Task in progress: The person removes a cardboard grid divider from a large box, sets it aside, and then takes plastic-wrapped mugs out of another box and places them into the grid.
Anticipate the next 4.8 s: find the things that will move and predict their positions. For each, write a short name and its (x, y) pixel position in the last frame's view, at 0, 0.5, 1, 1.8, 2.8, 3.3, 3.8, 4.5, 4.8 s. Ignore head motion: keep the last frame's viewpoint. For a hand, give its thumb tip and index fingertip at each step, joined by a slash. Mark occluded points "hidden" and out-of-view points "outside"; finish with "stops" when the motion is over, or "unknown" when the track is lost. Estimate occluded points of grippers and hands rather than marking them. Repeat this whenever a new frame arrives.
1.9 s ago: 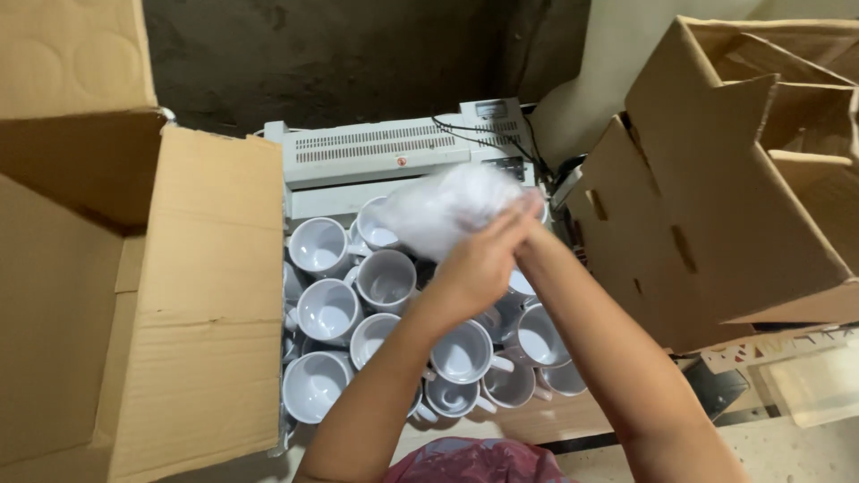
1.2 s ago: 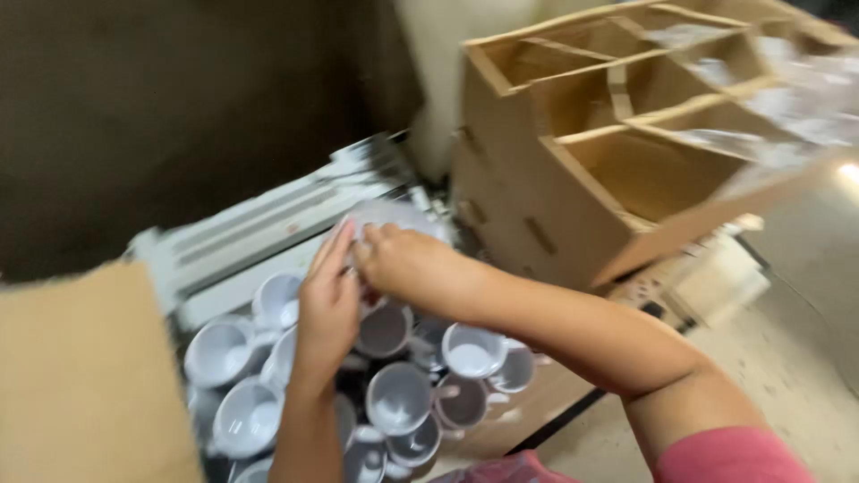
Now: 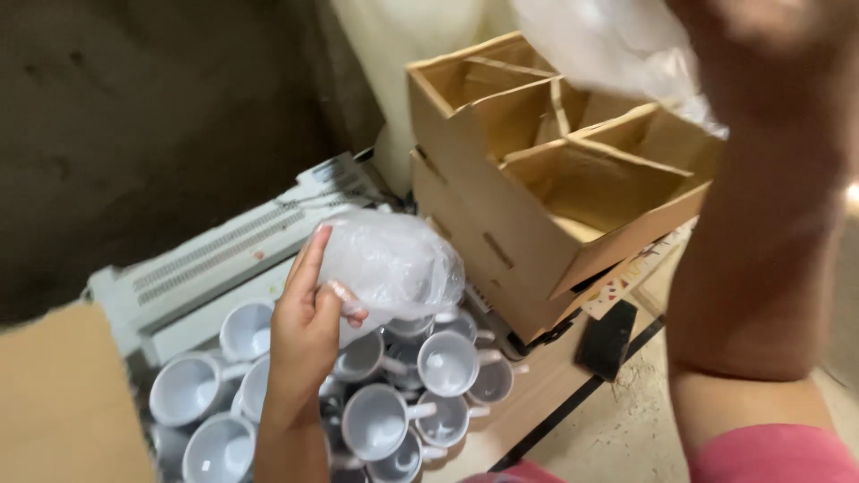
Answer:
translucent plastic bag stuffed with wrappers: (392, 266) (374, 283) (334, 266) (360, 245) (410, 263) (406, 265) (366, 276) (328, 302) (334, 288)
clear plastic wrapper: (615, 47) (247, 312) (314, 281) hidden hidden hidden hidden hidden hidden
clear plastic wrapper: hidden hidden hidden hidden (718, 123) (726, 129) (563, 196) (334, 289) hidden
left hand: (332, 289)/(325, 228) (310, 289)/(301, 265) (301, 300)/(302, 270) (316, 305)/(315, 256) (354, 277)/(351, 221) (352, 281)/(347, 225) (314, 301)/(299, 242) (321, 309)/(320, 264) (362, 322)/(380, 277)
right hand: (714, 17)/(713, 31) (307, 302)/(321, 296) (338, 302)/(332, 292) (337, 291)/(332, 289) (716, 134)/(723, 96) (753, 107)/(748, 94) unknown

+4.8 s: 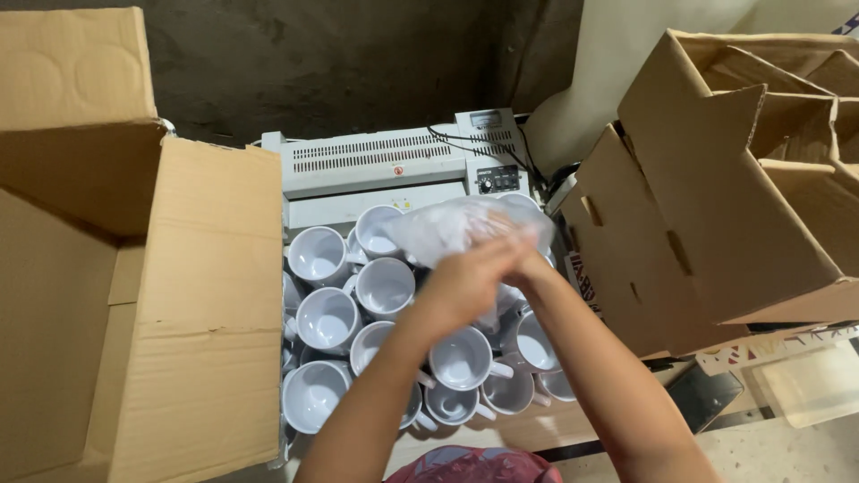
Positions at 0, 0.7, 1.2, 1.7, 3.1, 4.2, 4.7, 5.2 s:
translucent plastic bag stuffed with wrappers: (463, 228) (501, 209) (495, 234) (482, 243) (485, 225) (514, 229) (544, 215) (555, 215)
clear plastic wrapper: outside outside outside (817, 121) (476, 214) hidden hidden hidden
left hand: (484, 267)/(523, 233) (436, 234)/(459, 203) (446, 215)/(458, 181) (431, 220)/(445, 185) (435, 214)/(448, 170) (454, 240)/(483, 200) (476, 210)/(510, 157) (484, 209)/(519, 157)
right hand: (468, 246)/(462, 230) (464, 237)/(452, 219) (705, 146)/(672, 117) (832, 141)/(806, 114) (515, 215)/(493, 192) (470, 254)/(452, 242) (829, 68)/(833, 57) (848, 132)/(853, 126)

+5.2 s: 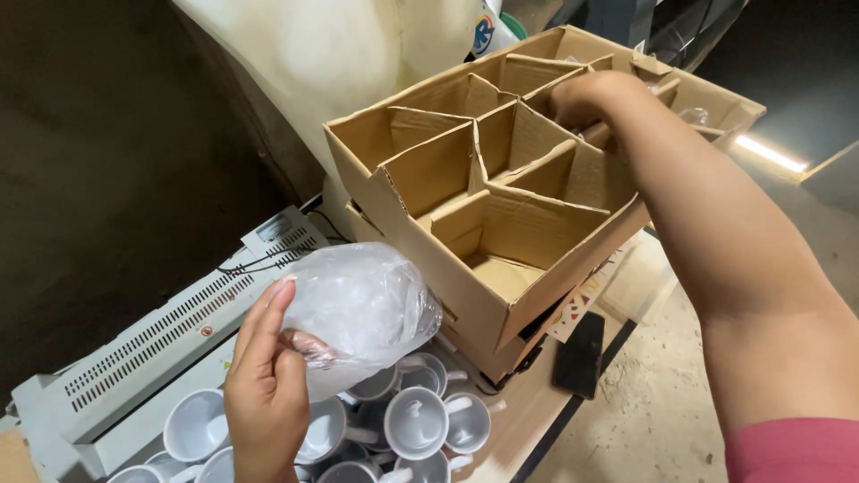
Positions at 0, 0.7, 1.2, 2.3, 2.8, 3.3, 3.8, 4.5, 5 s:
translucent plastic bag stuffed with wrappers: (360, 311) (355, 319) (308, 344) (323, 344) (332, 339) (309, 374) (327, 369) (323, 370) (302, 367)
clear plastic wrapper: hidden (566, 77) (428, 213) hidden hidden hidden hidden hidden hidden
clear plastic wrapper: (624, 88) (624, 88) hidden hidden hidden hidden hidden (630, 52) (193, 357)
left hand: (289, 350)/(290, 285) (275, 358)/(274, 293) (252, 373)/(230, 319) (248, 406)/(258, 349) (245, 402)/(248, 344) (232, 392)/(238, 346) (242, 389)/(251, 342) (239, 390)/(246, 343) (236, 395)/(228, 340)
right hand: (548, 94)/(549, 86) (568, 60)/(568, 51) (395, 287)/(392, 208) (304, 364)/(296, 347) (310, 364)/(297, 360) (486, 118)/(462, 83) (623, 83)/(630, 72) (629, 42)/(638, 28) (398, 210)/(369, 199)

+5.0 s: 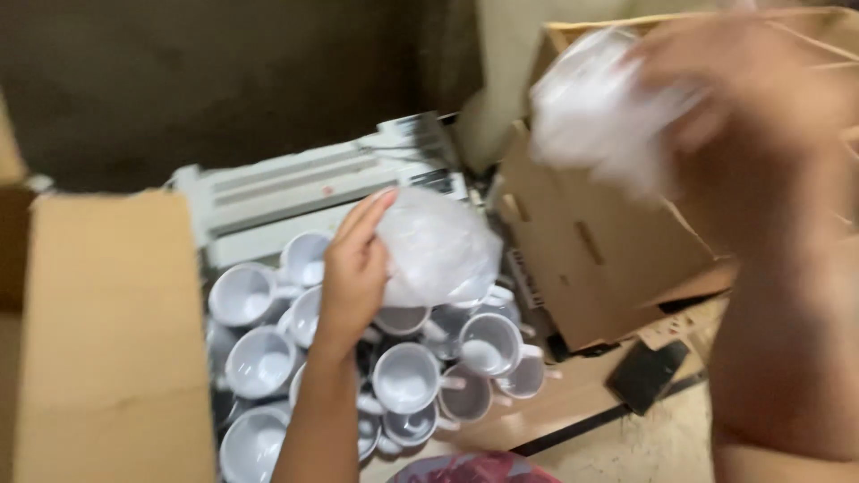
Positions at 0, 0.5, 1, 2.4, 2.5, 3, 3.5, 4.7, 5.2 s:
translucent plastic bag stuffed with wrappers: (436, 248) (437, 229) (444, 235) (419, 250) (418, 254) (399, 255) (395, 270) (418, 237) (424, 238)
clear plastic wrapper: (604, 114) (390, 233) hidden hidden hidden hidden hidden hidden hidden
clear plastic wrapper: hidden hidden hidden outside hidden hidden hidden (394, 239) hidden
left hand: (376, 244)/(391, 195) (368, 253)/(382, 198) (371, 241)/(385, 196) (405, 256)/(403, 225) (401, 260)/(392, 229) (374, 259)/(357, 207) (349, 252)/(354, 231) (369, 251)/(390, 198) (370, 249)/(396, 198)
right hand: (651, 126)/(647, 98) (406, 240)/(392, 228) (394, 238)/(393, 216) (756, 114)/(772, 85) (830, 111)/outside (817, 181)/(816, 141) outside (391, 243)/(382, 224) (381, 247)/(377, 238)

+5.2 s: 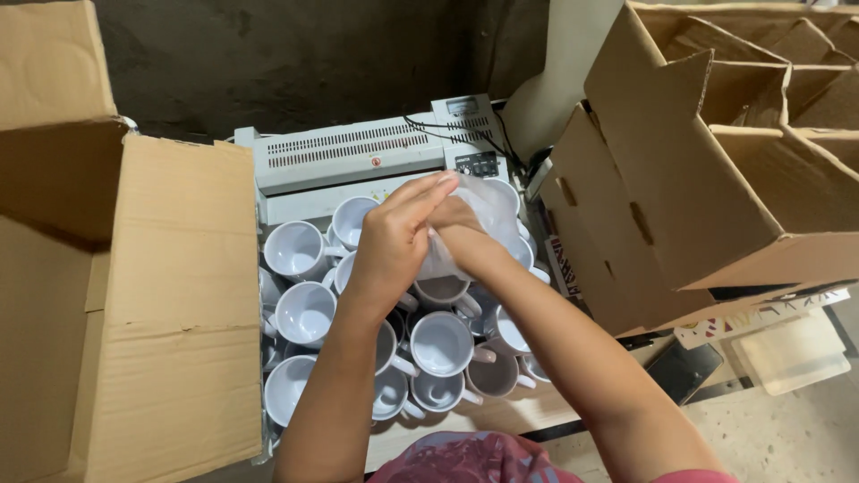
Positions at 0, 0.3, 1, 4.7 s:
translucent plastic bag stuffed with wrappers: (467, 221) (473, 218) (445, 236) (413, 218)
left hand: (419, 224)/(452, 176) (420, 213)/(452, 167) (452, 211)/(458, 160) (489, 173)/(492, 143)
right hand: (419, 229)/(416, 220) (436, 228)/(417, 200) (661, 232)/(652, 200) (711, 199)/(666, 143)

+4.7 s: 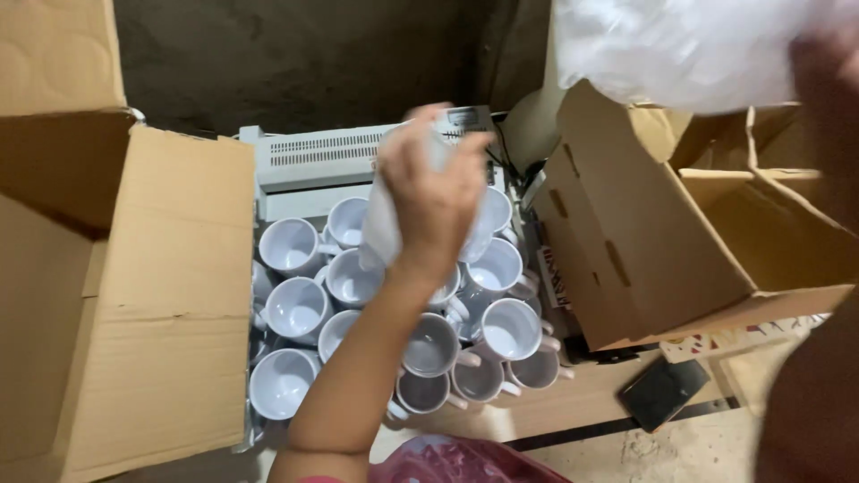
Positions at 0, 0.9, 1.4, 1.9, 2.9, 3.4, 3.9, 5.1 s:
translucent plastic bag stuffed with wrappers: (416, 215) (464, 217) (451, 206) (435, 226) (388, 198) stops
cardboard tray with grid dividers: (732, 188) (732, 188) (732, 188) (732, 188) (773, 210) (558, 149) (136, 182) outside
left hand: (480, 164)/(484, 135) (415, 189)/(443, 145) (424, 182)/(430, 156) (485, 145)/(476, 123) (571, 74)/(574, 82) outside/(247, 62) outside outside
right hand: (660, 180)/(619, 126) (407, 208)/(413, 206) (432, 227)/(426, 202) outside outside unknown

